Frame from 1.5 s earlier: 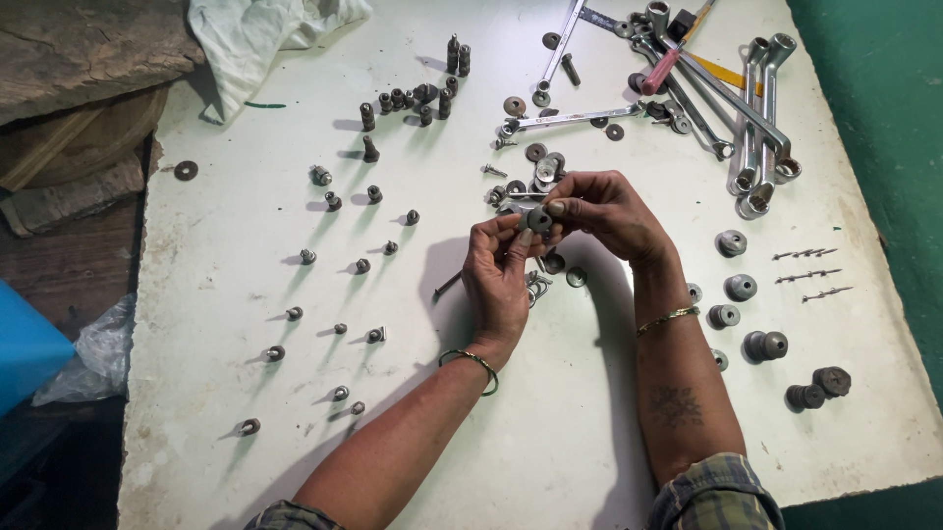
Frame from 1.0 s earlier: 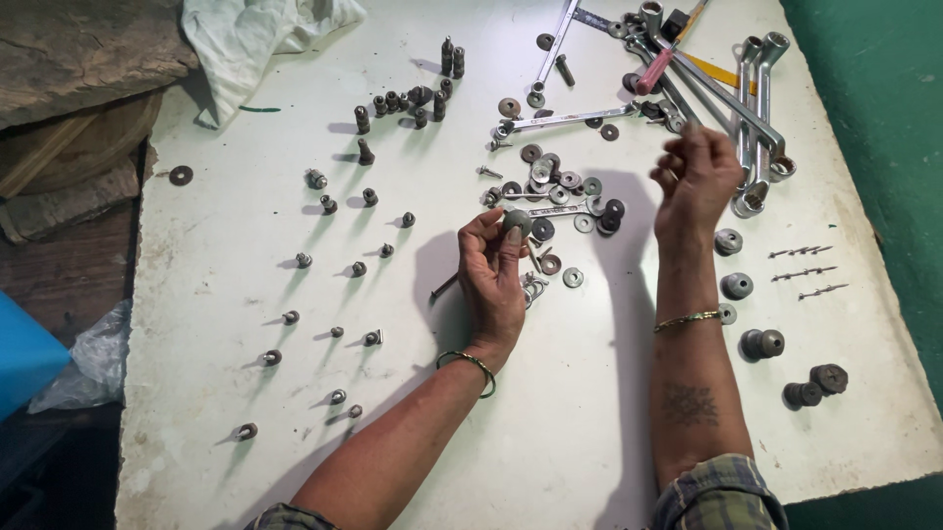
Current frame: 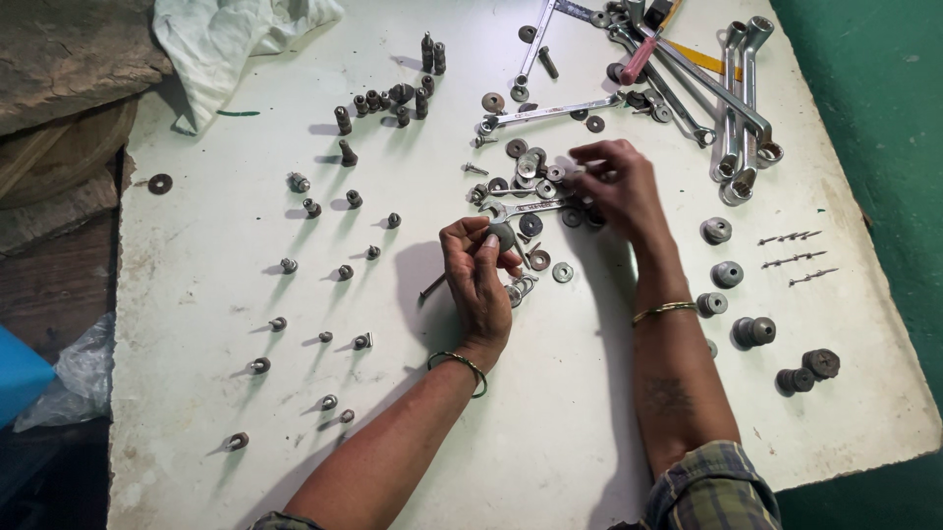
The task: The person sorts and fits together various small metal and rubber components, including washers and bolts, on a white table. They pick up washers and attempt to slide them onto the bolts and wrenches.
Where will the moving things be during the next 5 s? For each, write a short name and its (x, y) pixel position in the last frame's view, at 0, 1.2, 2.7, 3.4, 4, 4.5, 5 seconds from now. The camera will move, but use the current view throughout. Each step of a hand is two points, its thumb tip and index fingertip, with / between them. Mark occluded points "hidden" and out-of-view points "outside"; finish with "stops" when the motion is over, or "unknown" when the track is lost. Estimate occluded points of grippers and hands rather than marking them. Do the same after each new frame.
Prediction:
stack of grey washers: (501, 236) hidden hidden hidden (531, 247) (533, 241) (534, 236)
small grey washer: hidden hidden hidden (569, 196) (567, 195) (573, 177) (561, 222)
left hand: (489, 239)/(488, 224) (614, 382)/(622, 373) (608, 362)/(614, 355) (606, 361)/(613, 354) (521, 257)/(521, 245) (531, 252)/(530, 232) (532, 245)/(528, 230)
right hand: (568, 177)/(571, 159) (601, 163)/(581, 158) (569, 176)/(549, 177) (608, 160)/(590, 155) (571, 198)/(572, 172) (573, 178)/(584, 172) (569, 221)/(564, 209)

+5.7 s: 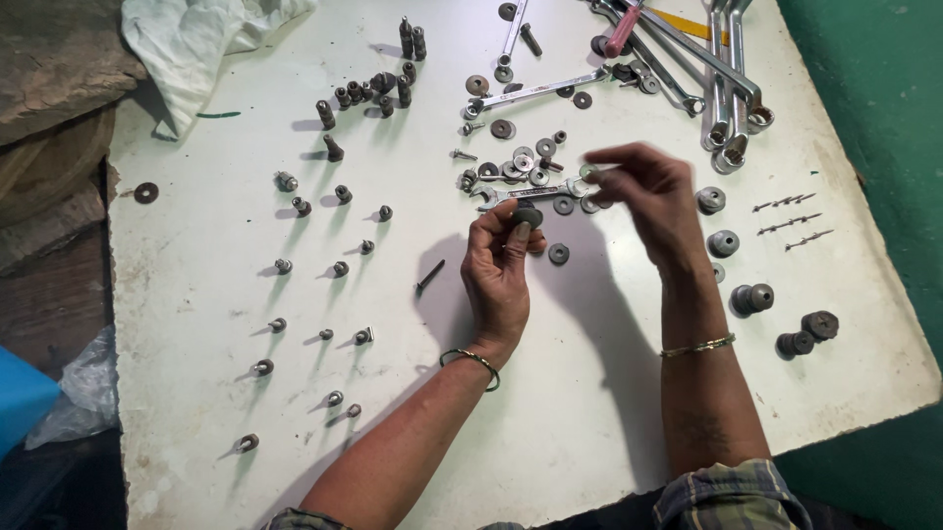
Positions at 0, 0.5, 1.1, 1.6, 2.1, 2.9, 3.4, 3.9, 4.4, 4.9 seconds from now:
dark flat washer: hidden (599, 171) (613, 185) hidden hidden hidden hidden (609, 189) stops
grey metal washer: (591, 203) (591, 203) (591, 203) (590, 208) (560, 203) hidden hidden hidden hidden hidden
grey metal washer: (563, 205) (563, 205) (563, 205) (563, 205) (563, 205) (563, 205) (560, 206) (555, 200) (549, 193) (527, 213)
right hand: (602, 172)/(593, 160) (588, 179)/(594, 159) (625, 177)/(621, 168) (595, 206)/(592, 192) (567, 201)/(569, 193) (566, 204)/(556, 188) (570, 207)/(571, 202) (559, 212)/(562, 204) (565, 189)/(564, 186) (542, 218)/(535, 205)

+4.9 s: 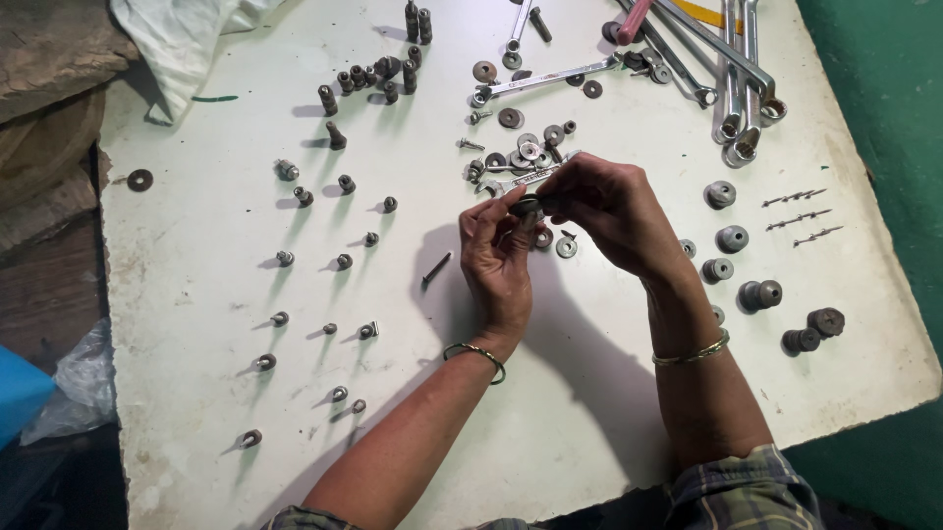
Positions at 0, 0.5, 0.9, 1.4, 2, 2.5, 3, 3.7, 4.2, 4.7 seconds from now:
stack of grey washers: (526, 206) (498, 203) (502, 203) (517, 207) (529, 209) (530, 206) (496, 203) (496, 202) (497, 204) (523, 202)
brownish metal washer: (542, 237) (542, 237) (543, 217) (544, 188) (547, 194) (551, 200) hidden hidden hidden hidden
dull steel washer: hidden hidden hidden hidden hidden hidden (519, 208) (519, 208) (531, 198) (543, 187)
left hand: (530, 216)/(522, 187) (502, 215)/(496, 197) (506, 213)/(500, 199) (517, 215)/(516, 201) (531, 219)/(527, 205) (531, 221)/(521, 195) (504, 214)/(492, 200) (502, 213)/(493, 200) (502, 212)/(494, 199) (523, 214)/(515, 202)
right hand: (551, 204)/(544, 191) (546, 235)/(548, 220) (550, 231)/(558, 218) (559, 187)/(551, 179) (566, 186)/(559, 193) (551, 203)/(540, 197) (538, 236)/(526, 219) (543, 252)/(511, 233) (520, 242)/(508, 227) (554, 187)/(548, 182)

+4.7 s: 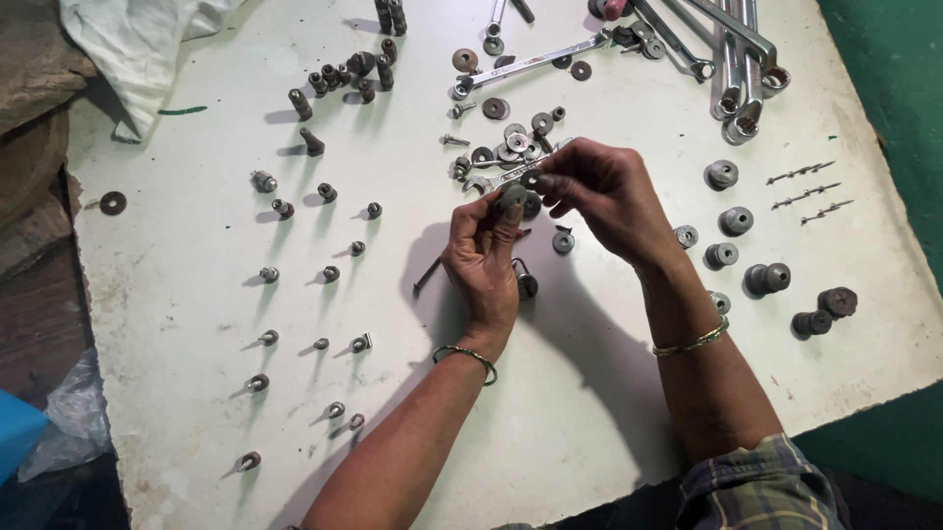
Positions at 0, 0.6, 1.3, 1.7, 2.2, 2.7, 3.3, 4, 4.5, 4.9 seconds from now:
stack of grey washers: (513, 197) (518, 196) (520, 203) (521, 203) (527, 204) (525, 204) (526, 202) (547, 211) (624, 358) (616, 402)
silver flat washer: (563, 241) (563, 241) hidden hidden (554, 183) (540, 191) (530, 195) hidden hidden hidden
left hand: (513, 210)/(504, 196) (523, 210)/(512, 181) (523, 210)/(516, 197) (527, 212)/(521, 199) (533, 213)/(528, 198) (530, 210)/(525, 196) (529, 215)/(521, 191) (549, 222)/(542, 203) (622, 370)/(623, 343) (607, 463)/(613, 435)
right hand: (544, 179)/(538, 174) (540, 197)/(532, 188) (555, 245)/(565, 226) (556, 217)/(559, 201) (562, 182)/(549, 166) (548, 184)/(544, 187) (542, 193)/(535, 180) (567, 219)/(557, 190) (645, 425)/(665, 366) (650, 527)/(642, 475)

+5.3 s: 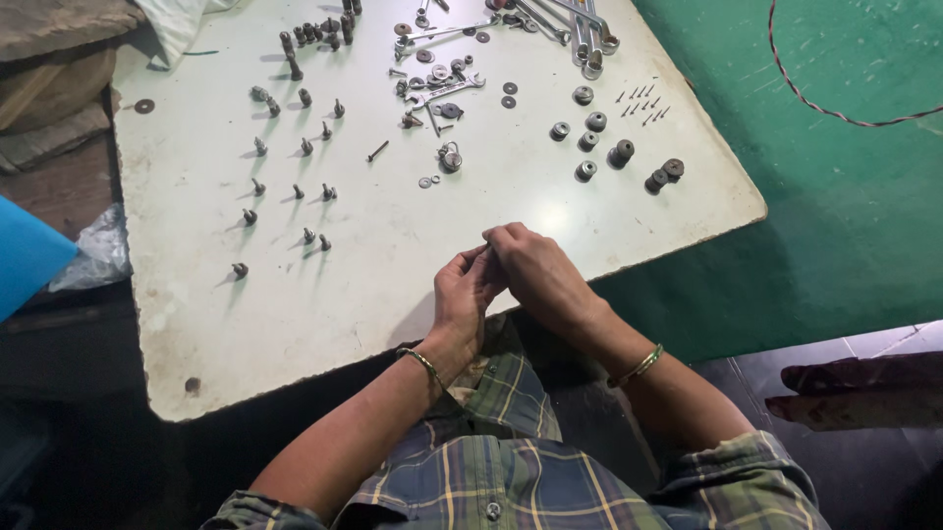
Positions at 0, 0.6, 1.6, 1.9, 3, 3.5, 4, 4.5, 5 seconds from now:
stack of grey washers: (494, 222) (489, 263) (477, 243) (470, 238) (468, 236) (475, 244) (471, 241) (476, 243) (470, 234)
left hand: (486, 247)/(496, 249) (481, 252)/(492, 260) (478, 243)/(479, 245) (469, 241)/(473, 244) (452, 237)/(471, 238) (461, 245)/(474, 241) (459, 241)/(467, 230) (467, 245)/(473, 237) (458, 235)/(469, 231)
right hand: (506, 261)/(493, 234) (493, 267)/(489, 237) (489, 250)/(468, 222) (480, 249)/(466, 226) (512, 215)/(500, 217) (502, 233)/(499, 221) (505, 229)/(504, 224) (498, 241)/(495, 236) (498, 225)/(496, 222)

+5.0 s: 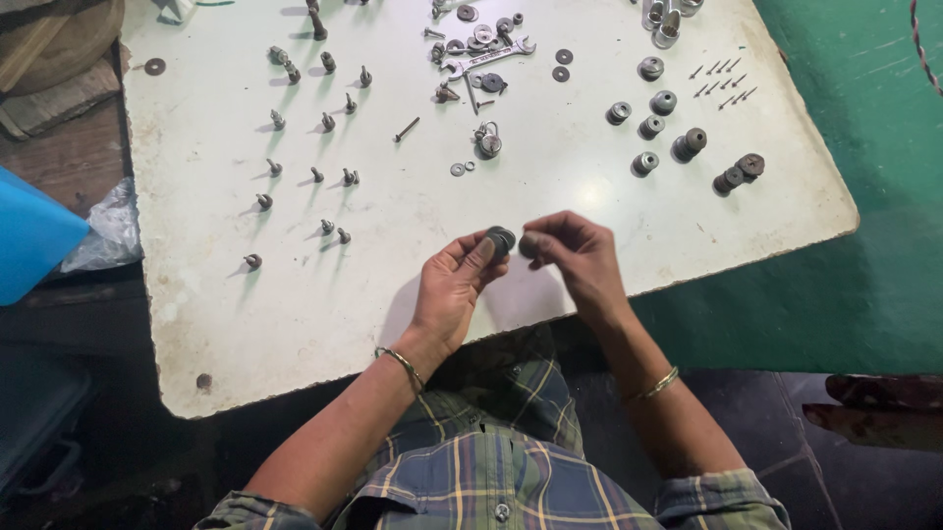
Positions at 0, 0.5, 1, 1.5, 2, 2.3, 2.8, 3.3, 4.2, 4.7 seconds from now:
stack of grey washers: (498, 243) (499, 238) (510, 237) (518, 238) (528, 248) (529, 244) (531, 250) (527, 255) (508, 265) (505, 271)
wide grey washer: (529, 246) (551, 211) stops
left hand: (485, 244)/(497, 238) (491, 240)/(496, 232) (513, 252)/(508, 234) (515, 253)/(513, 234) (523, 263)/(524, 243) (524, 259)/(522, 235) (526, 257)/(534, 219) (530, 274)/(525, 225) (510, 281)/(523, 236) (500, 286)/(519, 252)
right hand: (532, 236)/(529, 231) (522, 233)/(517, 221) (534, 242)/(530, 232) (537, 251)/(531, 229) (544, 256)/(540, 237) (542, 253)/(542, 235) (545, 254)/(536, 241) (540, 255)/(532, 244) (528, 257)/(516, 268) (522, 266)/(508, 263)

